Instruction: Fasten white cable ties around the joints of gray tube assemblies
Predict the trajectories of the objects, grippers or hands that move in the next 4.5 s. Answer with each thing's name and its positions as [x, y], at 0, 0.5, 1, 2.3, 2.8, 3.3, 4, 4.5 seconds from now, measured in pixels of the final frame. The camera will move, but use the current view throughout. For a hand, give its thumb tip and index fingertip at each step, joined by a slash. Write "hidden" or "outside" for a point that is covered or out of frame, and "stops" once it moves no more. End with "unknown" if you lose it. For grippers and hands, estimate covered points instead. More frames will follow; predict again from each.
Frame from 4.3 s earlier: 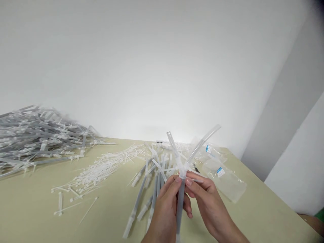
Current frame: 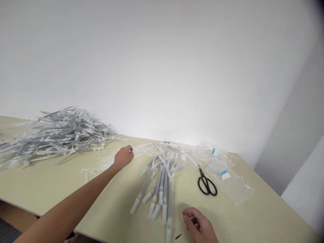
gray Y-shaped tube assembly: [171, 189] [171, 189] [172, 192] [194, 182] [194, 179] [191, 177] [187, 177] [187, 176]
white cable tie: [132, 150] [175, 187] [190, 180] [204, 176] [191, 181] stops
left hand: [134, 151]/[132, 151] [176, 190]/[174, 193] [176, 182]/[175, 172] [193, 178]/[192, 188] [194, 178]/[195, 185] [192, 176]/[192, 183] [190, 174]/[190, 180] [193, 176]/[191, 181]

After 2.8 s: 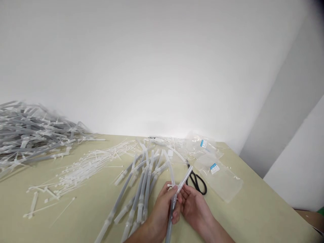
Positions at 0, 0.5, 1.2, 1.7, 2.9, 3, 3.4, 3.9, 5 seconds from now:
gray Y-shaped tube assembly: [174, 200] [169, 200] [163, 200] [163, 199] [163, 199] [163, 198] [165, 197] [165, 196] [167, 196]
white cable tie: [176, 187] [177, 189] [176, 188] [176, 191] [186, 176] [183, 178] [181, 181] [182, 178] [189, 174]
left hand: [178, 186]/[179, 194] [175, 184]/[175, 192] [173, 181]/[173, 188] [176, 183]/[174, 189] [174, 185]/[174, 181] [174, 184]/[173, 180] [175, 183]/[172, 181] [173, 182]/[172, 183] [180, 189]/[178, 180]
right hand: [183, 185]/[181, 188] [180, 189]/[179, 189] [179, 188]/[176, 184] [178, 191]/[178, 192] [192, 176]/[187, 174] [188, 179]/[182, 177] [186, 183]/[182, 179] [188, 181]/[185, 178] [193, 176]/[192, 172]

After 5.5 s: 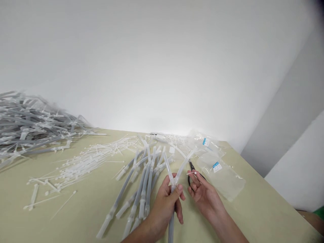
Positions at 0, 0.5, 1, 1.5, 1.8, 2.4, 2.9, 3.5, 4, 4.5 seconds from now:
gray Y-shaped tube assembly: [173, 192] [172, 191] [173, 193] [173, 194] [176, 197] [176, 195] [174, 198] [175, 201] stops
white cable tie: [191, 173] [188, 173] [184, 177] [183, 178] [182, 183] [182, 184] [182, 188] [181, 188] [179, 184] [178, 185]
left hand: [182, 183]/[180, 177] [175, 182]/[177, 175] [173, 178]/[181, 176] [179, 180]/[179, 175] [183, 186]/[180, 176] [181, 180]/[182, 177] [181, 183]/[180, 181] [183, 188]/[182, 183] [182, 190]/[182, 185] [179, 188]/[181, 186]
right hand: [196, 174]/[195, 171] [194, 175]/[191, 172] [189, 178]/[185, 177] [187, 181]/[182, 179] [184, 184]/[179, 184] [185, 184]/[180, 185] [184, 186]/[178, 184] [186, 187]/[180, 191] [183, 188]/[179, 185] [183, 189]/[178, 186]

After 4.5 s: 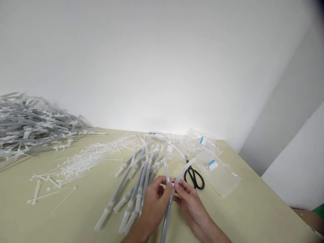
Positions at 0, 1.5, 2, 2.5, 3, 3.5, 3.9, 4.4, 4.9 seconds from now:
gray Y-shaped tube assembly: [170, 195] [168, 201] [167, 200] [164, 201] [161, 198] [160, 195] [161, 198] [157, 202] [181, 188]
white cable tie: [173, 182] [173, 185] [173, 186] [174, 190] [171, 185] [167, 188] [168, 190] [164, 196] [188, 180]
left hand: [173, 184]/[175, 182] [172, 182]/[172, 189] [171, 180]/[174, 183] [172, 181]/[176, 181] [169, 179]/[167, 182] [164, 176]/[164, 183] [167, 180]/[165, 185] [163, 186]/[163, 188] [182, 171]/[186, 175]
right hand: [176, 185]/[173, 182] [175, 187]/[172, 185] [176, 186]/[170, 182] [175, 188]/[169, 180] [176, 183]/[173, 189] [169, 191]/[172, 200] [169, 193]/[171, 203] [167, 200]/[167, 206] [191, 183]/[191, 190]

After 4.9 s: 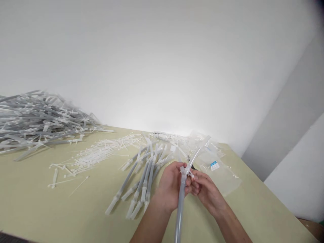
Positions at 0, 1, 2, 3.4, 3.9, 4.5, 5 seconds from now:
gray Y-shaped tube assembly: [183, 180] [172, 181] [171, 179] [169, 178] [174, 180] [172, 188] [170, 189]
white cable tie: [190, 173] [177, 176] [177, 174] [176, 173] [178, 174] [175, 180] [174, 181]
left hand: [185, 165]/[188, 168] [177, 168]/[177, 169] [174, 167]/[173, 168] [172, 167]/[172, 167] [168, 162]/[175, 166] [127, 153]/[126, 157] [119, 148]/[119, 150]
right hand: [192, 176]/[193, 183] [180, 178]/[181, 185] [181, 174]/[183, 182] [186, 171]/[180, 173] [182, 176]/[181, 178] [180, 180]/[178, 184] [177, 181]/[177, 186]

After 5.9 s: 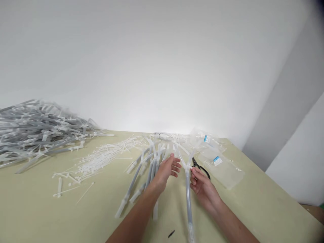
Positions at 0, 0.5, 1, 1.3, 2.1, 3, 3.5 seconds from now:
gray Y-shaped tube assembly: [188, 178] [183, 175] [181, 177] [180, 179] [185, 181] [185, 182] [182, 184]
white cable tie: [190, 169] [187, 169] [185, 171] [184, 173] [187, 172] [188, 174] [185, 176]
left hand: [174, 154]/[179, 161] [185, 163]/[187, 171] [183, 167]/[186, 174] [181, 169]/[185, 175] [176, 169]/[175, 169] [156, 158]/[155, 158] [133, 157]/[133, 155]
right hand: [193, 170]/[192, 170] [189, 171]/[187, 172] [187, 173]/[185, 175] [186, 175]/[184, 177] [190, 173]/[189, 175] [191, 175]/[190, 176] [187, 177]/[186, 179]

